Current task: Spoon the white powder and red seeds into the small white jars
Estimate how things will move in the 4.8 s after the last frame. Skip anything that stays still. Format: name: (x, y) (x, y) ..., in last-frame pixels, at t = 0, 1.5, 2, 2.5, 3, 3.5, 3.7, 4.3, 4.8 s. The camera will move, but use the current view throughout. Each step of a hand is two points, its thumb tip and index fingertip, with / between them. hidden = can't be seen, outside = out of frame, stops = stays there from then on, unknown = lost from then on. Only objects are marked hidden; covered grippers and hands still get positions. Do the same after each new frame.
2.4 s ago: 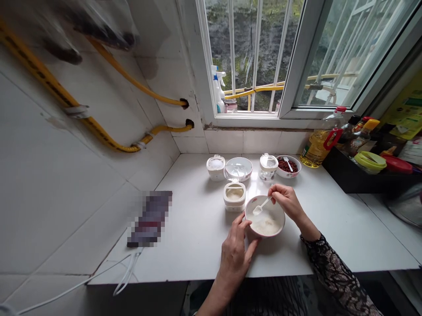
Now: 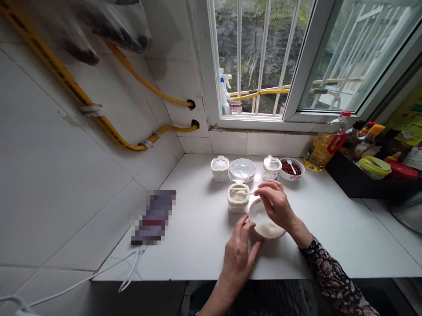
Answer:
small white plastic spoon: (247, 193) (269, 209) (265, 201) (247, 196) (262, 212) (263, 212) (265, 209) (267, 205) (251, 191)
right hand: (261, 194)/(254, 197) (276, 199)/(273, 204) (277, 192)/(274, 194) (261, 195)/(252, 199) (269, 203)/(264, 209) (271, 203)/(268, 210) (276, 197)/(272, 201) (278, 195)/(274, 197) (263, 190)/(258, 191)

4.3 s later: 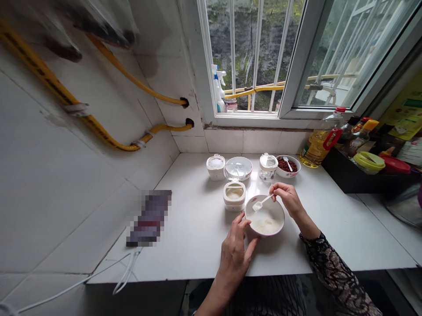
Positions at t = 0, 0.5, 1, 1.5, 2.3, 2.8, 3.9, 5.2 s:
small white plastic spoon: (262, 202) (246, 188) (267, 203) (265, 211) (262, 206) (261, 206) (264, 191) (260, 206)
right hand: (273, 192)/(270, 194) (258, 188)/(253, 188) (275, 192)/(272, 198) (269, 199)/(268, 206) (270, 197)/(266, 204) (272, 195)/(268, 200) (277, 184)/(272, 186) (270, 194)/(267, 198)

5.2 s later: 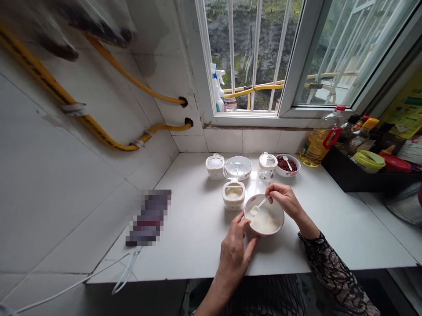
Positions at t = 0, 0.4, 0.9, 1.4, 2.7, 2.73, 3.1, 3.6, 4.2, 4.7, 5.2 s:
small white plastic spoon: (260, 205) (261, 201) (242, 190) (262, 195) (261, 198) (259, 197) (244, 190) (264, 201) (261, 203) (257, 193) (246, 187)
right hand: (270, 194)/(267, 197) (272, 190)/(269, 193) (254, 189)/(247, 191) (270, 186)/(268, 188) (271, 188)/(268, 189) (270, 186)/(268, 187) (255, 188)/(250, 190) (270, 192)/(267, 196) (271, 190)/(269, 193) (269, 185)/(267, 186) (260, 187)/(255, 188)

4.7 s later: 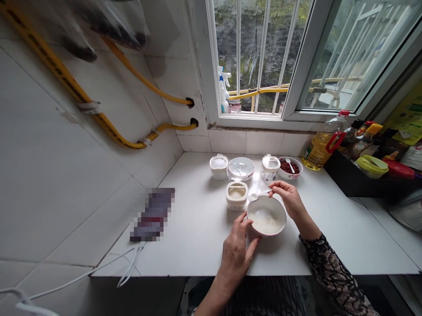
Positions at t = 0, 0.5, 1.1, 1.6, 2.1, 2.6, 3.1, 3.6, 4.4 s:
small white plastic spoon: (260, 194) (249, 187) (259, 209) (264, 204) (262, 206) (251, 185) (264, 201) (262, 205) (261, 198)
right hand: (271, 187)/(269, 187) (263, 188)/(258, 189) (268, 198)/(264, 203) (275, 194)/(271, 196) (272, 194)/(269, 197) (265, 185)/(263, 185) (272, 193)/(269, 197) (274, 194)/(270, 196) (272, 189)/(270, 190)

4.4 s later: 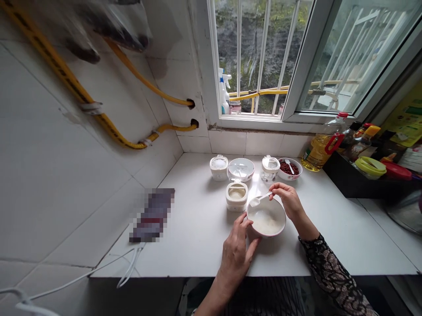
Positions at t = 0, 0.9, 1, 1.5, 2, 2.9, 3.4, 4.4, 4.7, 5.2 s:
small white plastic spoon: (261, 198) (260, 205) (258, 211) (264, 208) (264, 209) (268, 205) (248, 188) (264, 207) (263, 209) (262, 202)
right hand: (272, 190)/(270, 191) (267, 198)/(263, 203) (264, 201)/(260, 207) (273, 194)/(269, 197) (271, 195)/(268, 197) (273, 193)/(271, 195) (261, 186)/(257, 187) (273, 195)/(269, 199) (271, 197)/(267, 200) (271, 190)/(269, 192)

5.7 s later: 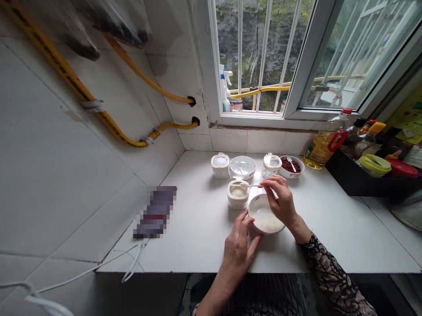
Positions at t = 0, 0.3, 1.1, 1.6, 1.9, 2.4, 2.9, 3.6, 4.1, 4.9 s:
small white plastic spoon: (251, 185) (267, 198) (259, 209) (265, 204) (261, 191) (260, 188) (259, 209) (263, 207) (264, 206) (249, 189)
right hand: (264, 186)/(259, 187) (276, 188)/(272, 191) (268, 199)/(263, 203) (274, 193)/(271, 194) (272, 183)/(270, 183) (274, 184)/(269, 185) (265, 199)/(260, 203) (270, 198)/(265, 200) (273, 192)/(270, 195) (262, 190)/(254, 193)

